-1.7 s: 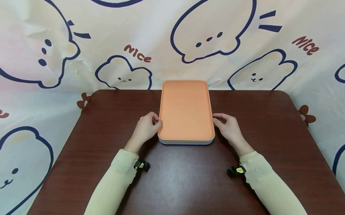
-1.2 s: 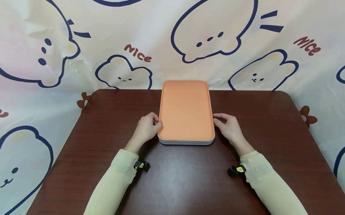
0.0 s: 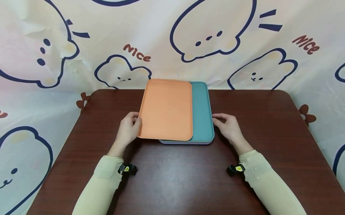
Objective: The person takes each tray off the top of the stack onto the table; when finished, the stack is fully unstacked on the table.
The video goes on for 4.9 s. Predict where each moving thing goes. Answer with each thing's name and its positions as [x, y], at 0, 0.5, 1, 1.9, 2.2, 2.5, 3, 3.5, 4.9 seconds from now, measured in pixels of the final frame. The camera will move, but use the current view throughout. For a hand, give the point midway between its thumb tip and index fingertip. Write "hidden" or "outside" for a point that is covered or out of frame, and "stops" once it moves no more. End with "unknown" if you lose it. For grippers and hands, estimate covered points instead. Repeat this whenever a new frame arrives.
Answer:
orange tray: [167, 109] [159, 109] [146, 110] [120, 112] [120, 113] stops
teal tray: [201, 112] [201, 112] [201, 112] [201, 112] [201, 112] [201, 112] [201, 112] [201, 112] [183, 112]
left hand: [136, 116] [127, 116] [113, 118] [88, 122] [89, 123] [88, 124] [87, 124] [106, 114] [156, 118]

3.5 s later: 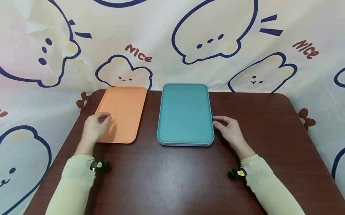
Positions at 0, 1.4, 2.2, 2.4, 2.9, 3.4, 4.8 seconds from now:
teal tray: [185, 113] [186, 113] [171, 113] [169, 113] [165, 113] [165, 113] [190, 112]
left hand: [106, 114] [156, 119] [141, 119] [137, 119] stops
right hand: [210, 120] [207, 121] [193, 121] [190, 121] [186, 121] [186, 119] [213, 117]

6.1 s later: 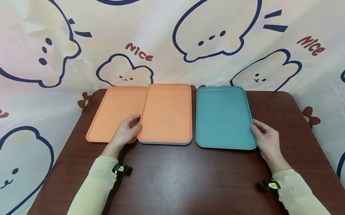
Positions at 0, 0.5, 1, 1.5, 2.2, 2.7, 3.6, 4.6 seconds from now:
right hand: [249, 122] [241, 120] [240, 120] [242, 119] [219, 121] [191, 124] [187, 120] [193, 114]

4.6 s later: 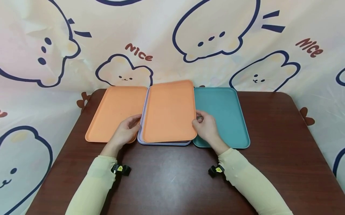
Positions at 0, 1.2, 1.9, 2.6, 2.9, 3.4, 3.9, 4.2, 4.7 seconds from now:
orange tray: [170, 112] [212, 109] [245, 114] [271, 116] [273, 117] stops
right hand: [192, 115] [238, 115] [271, 120] [299, 122] [303, 122] [302, 124] [299, 125] [299, 124] [270, 117]

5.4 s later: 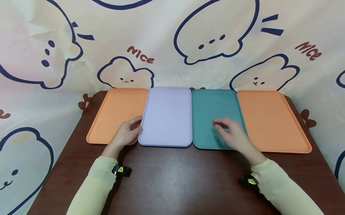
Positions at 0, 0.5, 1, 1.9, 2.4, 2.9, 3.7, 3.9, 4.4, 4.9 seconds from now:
lavender tray: [167, 116] [167, 116] [167, 116] [172, 114] [183, 112] [194, 120] [197, 145] [197, 155] [198, 173] [197, 179]
right hand: [211, 123] [189, 124] [188, 124] [195, 116] [209, 115] [221, 114] [220, 124] [217, 129] [212, 141] [209, 145]

